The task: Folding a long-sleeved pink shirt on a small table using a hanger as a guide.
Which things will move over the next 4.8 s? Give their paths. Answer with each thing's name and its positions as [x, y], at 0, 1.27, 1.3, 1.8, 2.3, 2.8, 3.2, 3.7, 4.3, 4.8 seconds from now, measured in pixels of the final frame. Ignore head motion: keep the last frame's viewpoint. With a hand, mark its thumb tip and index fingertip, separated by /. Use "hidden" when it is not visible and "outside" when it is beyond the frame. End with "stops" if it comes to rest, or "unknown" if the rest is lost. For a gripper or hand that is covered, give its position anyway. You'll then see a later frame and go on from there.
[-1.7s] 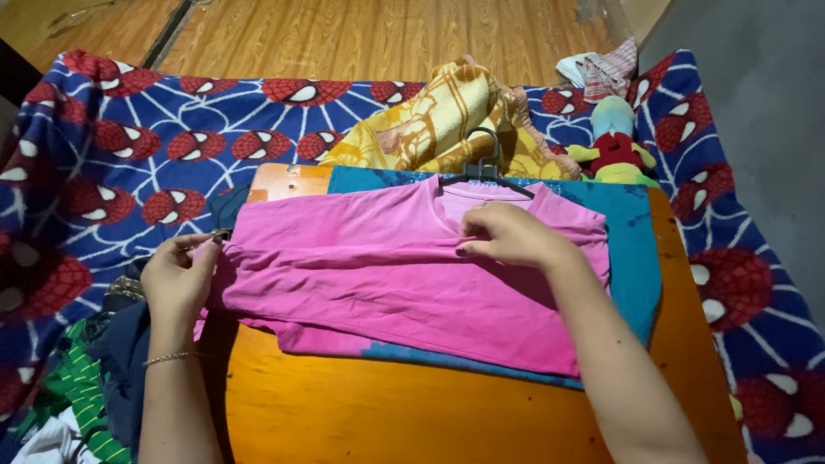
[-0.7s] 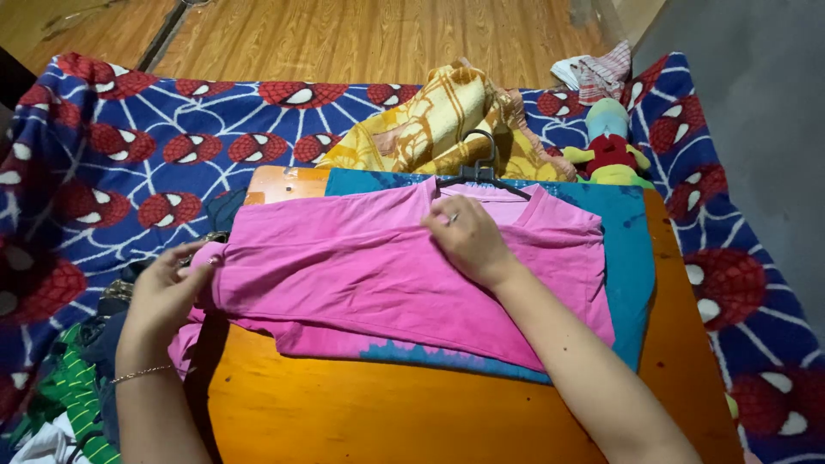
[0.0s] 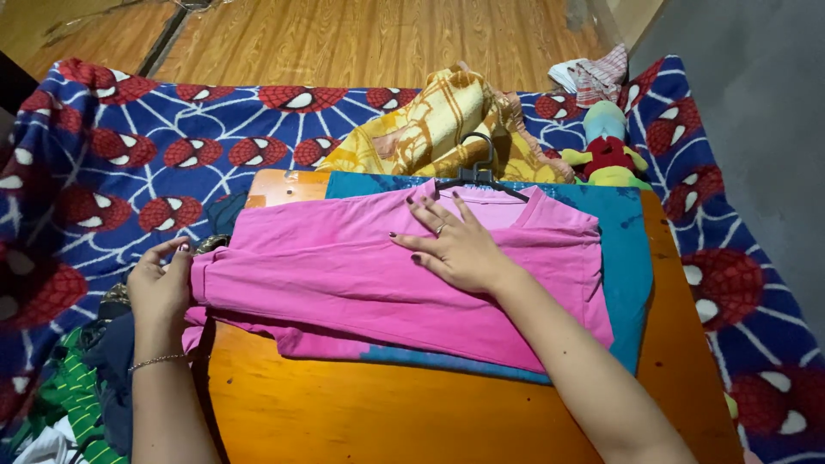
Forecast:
pink and teal long-sleeved shirt: [415, 277] [416, 277] [415, 277] [415, 278] [415, 277] [414, 278] [418, 276] [415, 275] [412, 276] [423, 306]
left hand: [187, 248]/[187, 241] [187, 247]/[187, 240] [185, 247]/[185, 240] [171, 248]/[160, 233] [175, 244]/[173, 236] [182, 247]/[183, 239] [192, 253]/[187, 245] [189, 255]/[184, 245] [180, 251]/[176, 244] [168, 254]/[185, 252]
right hand: [414, 262]/[393, 240] [378, 326]/[350, 289] [379, 325]/[351, 289] [482, 320]/[447, 289] [460, 354]/[425, 314] [286, 365]/[252, 317] [316, 373]/[285, 323] [442, 323]/[411, 295] [526, 318]/[501, 280] [521, 383]/[499, 333]

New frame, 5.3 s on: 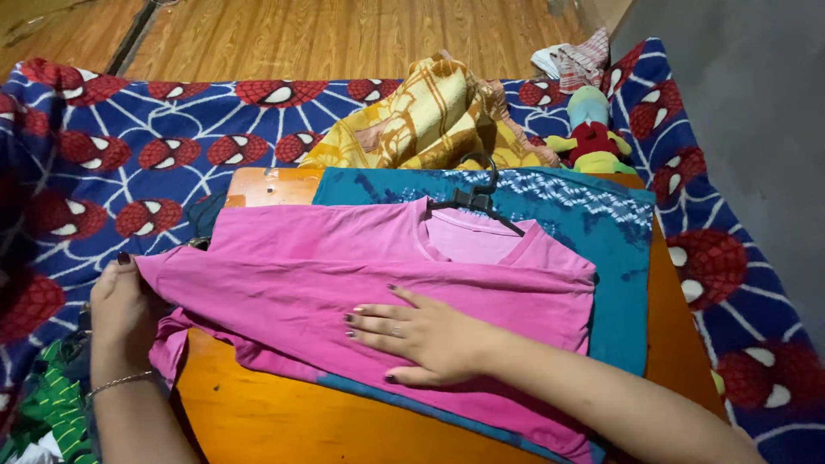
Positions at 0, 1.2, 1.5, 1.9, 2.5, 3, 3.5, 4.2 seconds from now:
left hand: [132, 260]/[146, 269] [140, 267]/[156, 271] [139, 259]/[146, 265] [115, 246]/[123, 251] [100, 253]/[105, 258] [96, 253]/[102, 257] [340, 294]/[357, 276] [398, 383]/[399, 264]
right hand: [389, 376]/[353, 334] [481, 352]/[456, 303] [498, 342]/[478, 291] [459, 394]/[418, 362] [300, 371]/[275, 324] [417, 457]/[375, 401] [466, 360]/[446, 311] [508, 367]/[499, 279]

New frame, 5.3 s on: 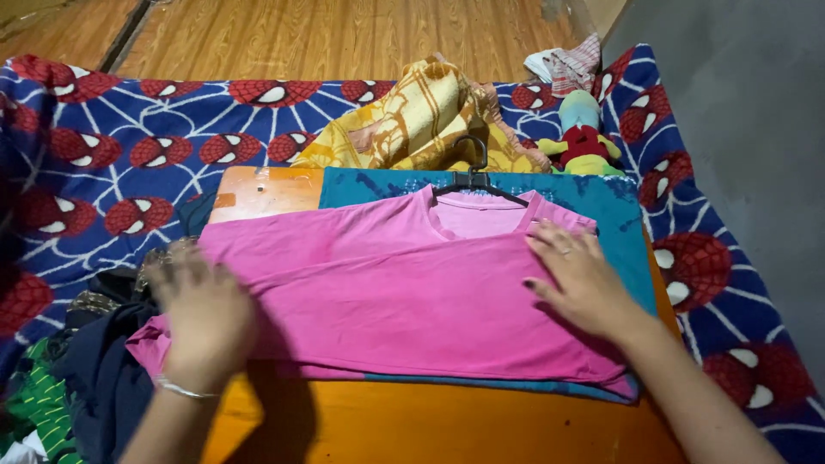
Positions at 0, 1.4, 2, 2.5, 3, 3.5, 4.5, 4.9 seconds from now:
left hand: [265, 292]/[243, 262] [378, 318]/[368, 258] [211, 288]/[211, 274] [201, 289]/[200, 277] [199, 289]/[188, 284] [209, 297]/[212, 289] [302, 369]/[290, 265] [298, 299]/[252, 259]

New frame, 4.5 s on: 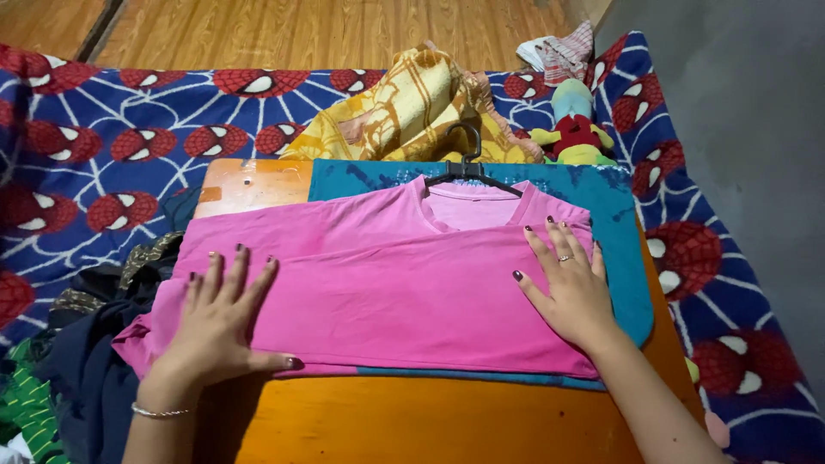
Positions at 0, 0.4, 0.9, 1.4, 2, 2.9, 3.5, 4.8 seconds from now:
left hand: [294, 365]/[279, 259] [289, 294]/[240, 254] [417, 334]/[382, 254] [422, 363]/[381, 249] [406, 338]/[403, 270] [363, 264]/[340, 218] [483, 359]/[499, 294] [256, 291]/[232, 243]
right hand: [518, 279]/[527, 230] [504, 283]/[520, 236] [421, 315]/[413, 264] [450, 326]/[462, 252] [499, 275]/[526, 217] [521, 262]/[540, 214] [523, 263]/[541, 216] [476, 352]/[446, 304]

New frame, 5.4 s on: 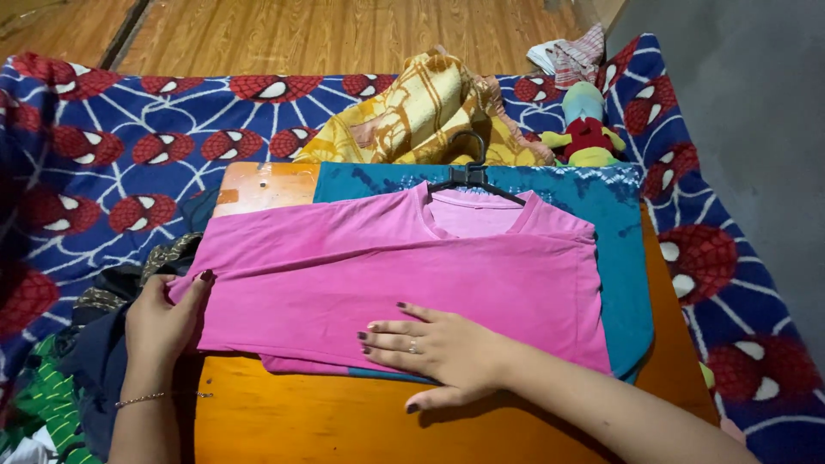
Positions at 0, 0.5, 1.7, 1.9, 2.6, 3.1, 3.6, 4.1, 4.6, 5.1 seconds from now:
left hand: [203, 281]/[175, 282] [189, 275]/[169, 283] [159, 284]/[167, 291] [165, 279]/[164, 286] [152, 283]/[153, 291] [150, 284]/[152, 291] [140, 281]/[143, 289] [124, 196]/[139, 199] [474, 310]/[487, 286] [451, 343]/[447, 269]
right hand: [410, 412]/[368, 355] [512, 314]/[491, 268] [387, 379]/[346, 318] [280, 393]/[237, 333] [306, 315]/[301, 257] [416, 347]/[389, 300] [507, 308]/[487, 260] [533, 289]/[542, 236] [535, 291]/[542, 239] [585, 288]/[582, 285]

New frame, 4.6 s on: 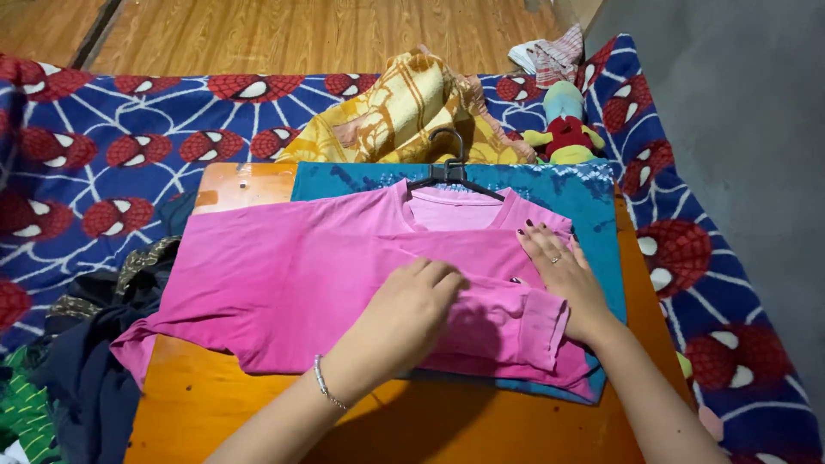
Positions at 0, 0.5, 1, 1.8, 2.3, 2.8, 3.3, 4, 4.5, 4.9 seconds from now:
left hand: [453, 305]/[466, 280] [432, 338]/[427, 265] [435, 364]/[399, 247] [369, 249]/[371, 236] [406, 300]/[417, 269] [428, 354]/[412, 253] [418, 329]/[418, 262] [441, 332]/[414, 248] [356, 244]/[363, 231] [363, 238]/[364, 232]
right hand: [515, 285]/[521, 232] [563, 280]/[560, 277] [556, 278]/[562, 275] [561, 281]/[561, 276] [538, 293]/[548, 256] [551, 291]/[552, 260] [547, 288]/[555, 268] [474, 337]/[457, 284] stops

